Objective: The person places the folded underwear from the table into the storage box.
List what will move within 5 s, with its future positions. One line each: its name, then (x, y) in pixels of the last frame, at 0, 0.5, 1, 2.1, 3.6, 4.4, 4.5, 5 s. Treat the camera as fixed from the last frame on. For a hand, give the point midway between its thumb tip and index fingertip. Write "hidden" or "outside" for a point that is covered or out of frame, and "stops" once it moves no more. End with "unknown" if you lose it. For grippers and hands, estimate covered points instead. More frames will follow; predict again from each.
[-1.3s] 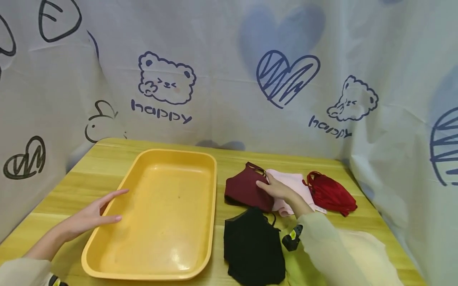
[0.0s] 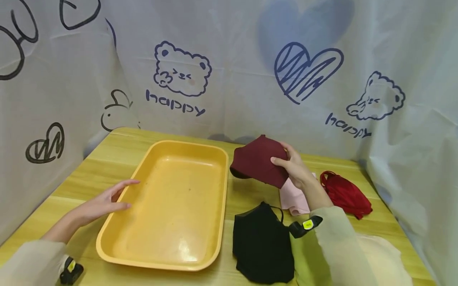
folded burgundy bra: (259, 161) (227, 149) (192, 156) (185, 176) stops
right hand: (269, 150) (241, 135) (207, 141) (198, 164) (265, 157) (289, 167) (291, 169) (300, 176)

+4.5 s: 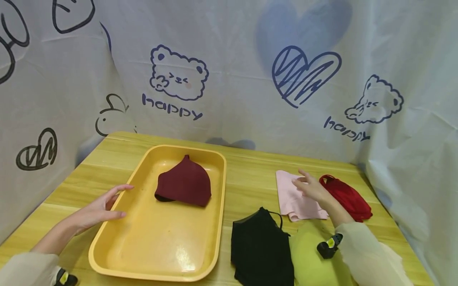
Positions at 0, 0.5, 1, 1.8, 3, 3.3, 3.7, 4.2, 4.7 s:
folded pink underwear: (299, 197) (299, 197) (300, 199) (298, 199) (296, 187) (296, 186) (293, 179) (284, 175) (271, 174)
right hand: (290, 173) (299, 180) (299, 187) (302, 192) (298, 167) (299, 165) (298, 161) (290, 157) (278, 156)

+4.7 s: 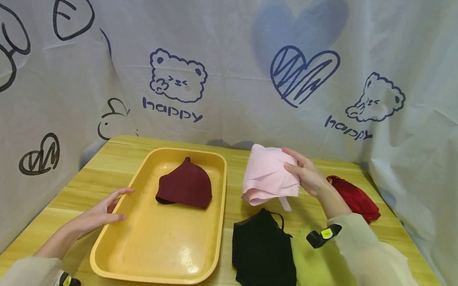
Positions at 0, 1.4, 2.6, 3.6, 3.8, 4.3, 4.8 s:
folded pink underwear: (270, 174) (239, 172) (202, 173) (188, 175) (187, 176) (182, 180) (182, 180)
right hand: (278, 156) (250, 154) (216, 155) (200, 158) (200, 160) (196, 165) (197, 164)

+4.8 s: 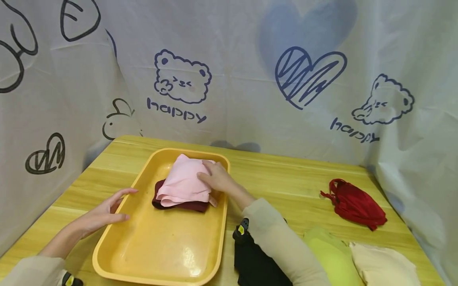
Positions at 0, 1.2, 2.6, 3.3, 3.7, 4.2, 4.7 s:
right hand: (200, 165) (234, 164) (271, 168) (287, 170) (295, 172) (309, 173) (330, 175)

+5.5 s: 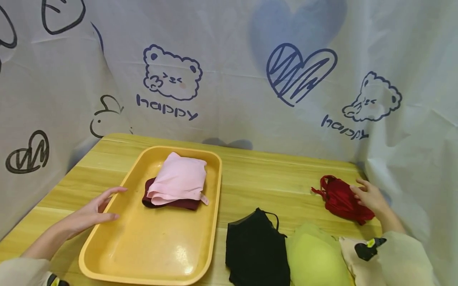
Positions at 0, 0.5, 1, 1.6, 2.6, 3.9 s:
folded bright red bra: (345, 200) (344, 202) (342, 203) (332, 194) (297, 172) (244, 160)
right hand: (346, 181) (340, 190) (339, 192) (326, 181) (299, 159) (250, 149)

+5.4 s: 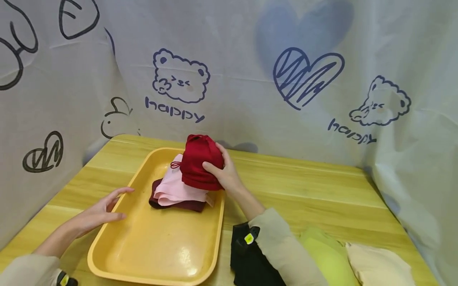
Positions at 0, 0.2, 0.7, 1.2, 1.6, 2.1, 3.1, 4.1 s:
folded bright red bra: (202, 162) (196, 162) (191, 166) (184, 171) (178, 175) (178, 174) (203, 169) (205, 172)
right hand: (209, 152) (205, 151) (200, 155) (194, 162) (186, 168) (187, 166) (205, 163) (231, 180)

